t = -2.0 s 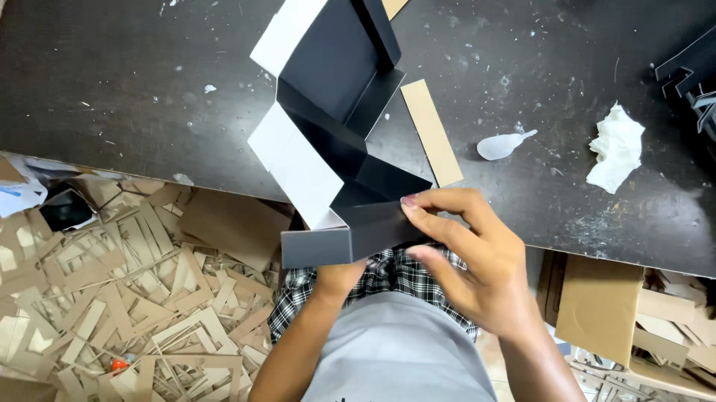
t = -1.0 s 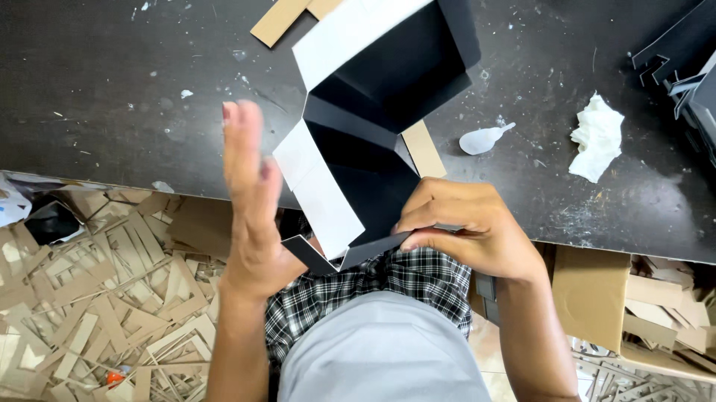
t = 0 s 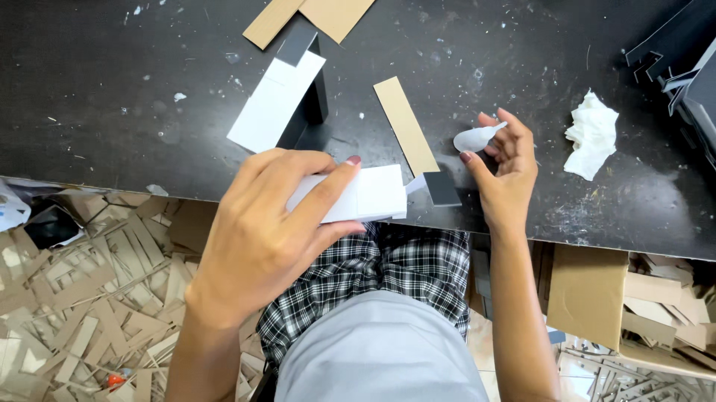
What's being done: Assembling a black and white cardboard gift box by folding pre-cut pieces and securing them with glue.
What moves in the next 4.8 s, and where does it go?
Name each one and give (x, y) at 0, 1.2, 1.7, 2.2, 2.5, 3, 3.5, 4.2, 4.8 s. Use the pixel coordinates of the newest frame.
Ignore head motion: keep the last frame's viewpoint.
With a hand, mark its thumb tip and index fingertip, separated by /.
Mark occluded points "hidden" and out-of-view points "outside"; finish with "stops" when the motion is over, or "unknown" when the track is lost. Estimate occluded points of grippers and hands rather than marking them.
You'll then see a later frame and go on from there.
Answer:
black and white cardboard gift box: (300, 136) (302, 147) (302, 149) (303, 148) (302, 148) (301, 149) (300, 146) (312, 152) (312, 159)
small translucent glue bottle: (475, 138) (479, 225) (464, 225) (463, 225) (461, 223) (545, 208) (497, 141) (480, 140) (480, 140)
left hand: (367, 221)/(348, 166) (379, 210)/(365, 165) (380, 213)/(365, 170) (380, 211)/(366, 170) (381, 211)/(366, 170) (377, 211)/(365, 171) (375, 214)/(367, 169) (368, 212)/(370, 183) (379, 217)/(381, 193)
right hand: (465, 153)/(500, 113) (492, 217)/(497, 215) (503, 214)/(484, 216) (489, 216)/(480, 217) (490, 215)/(480, 216) (547, 203)/(580, 187) (485, 150)/(505, 138) (519, 180)/(531, 160) (433, 238)/(431, 224)

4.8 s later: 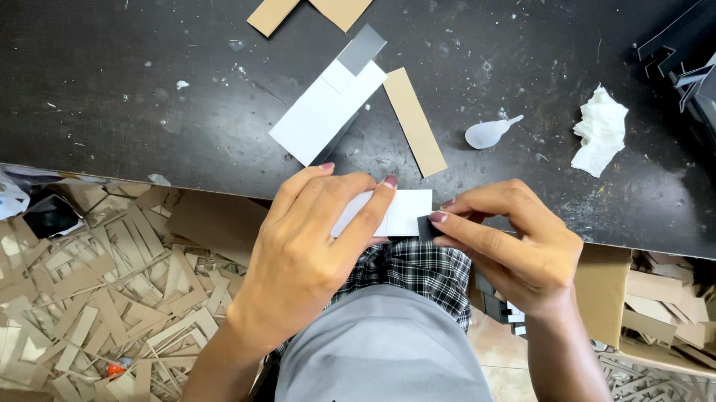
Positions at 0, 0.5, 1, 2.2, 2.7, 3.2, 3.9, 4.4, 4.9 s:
left hand: (384, 212)/(388, 187) (387, 211)/(392, 188) (389, 214)/(394, 189) (385, 216)/(389, 189) (393, 224)/(391, 193) (389, 218)/(391, 193) (393, 218)/(393, 193) (388, 216)/(393, 195) (385, 217)/(385, 185)
right hand: (439, 234)/(438, 219) (440, 228)/(434, 217) (445, 226)/(430, 221) (487, 211)/(458, 214) (470, 233)/(441, 223) (472, 240)/(438, 225) (466, 240)/(434, 222) (458, 240)/(429, 225) (464, 233)/(474, 240)

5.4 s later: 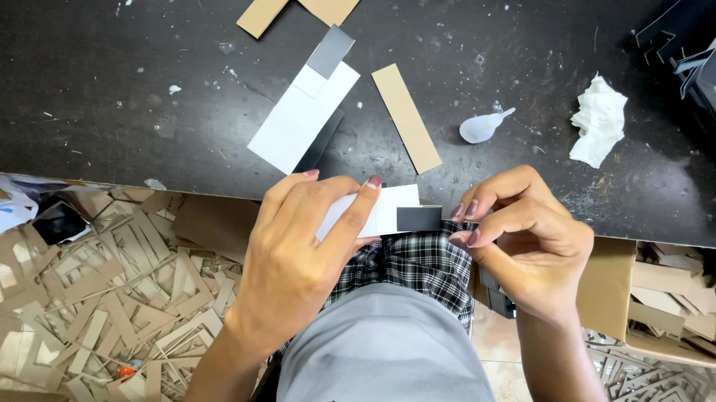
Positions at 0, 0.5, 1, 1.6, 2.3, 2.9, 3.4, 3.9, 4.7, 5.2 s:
black and white cardboard gift box: (309, 154) (308, 154) (308, 155) (309, 154) (306, 156) (306, 155) (253, 157) (254, 154) (341, 133) (412, 134)
left hand: (372, 214)/(372, 186) (367, 213)/(372, 188) (371, 215)/(373, 186) (370, 214)/(372, 187) (371, 215)/(370, 187) (370, 217)/(369, 189) (325, 214)/(301, 179) (323, 214)/(299, 175) (269, 188)/(234, 147) (238, 187)/(251, 171)
right hand: (452, 233)/(475, 244) (451, 234)/(472, 238) (450, 232)/(471, 235) (454, 231)/(478, 249) (454, 234)/(479, 252) (452, 239)/(472, 250) (468, 240)/(487, 253) (463, 251)/(493, 265) (426, 247)/(452, 138) (433, 191)/(435, 146)

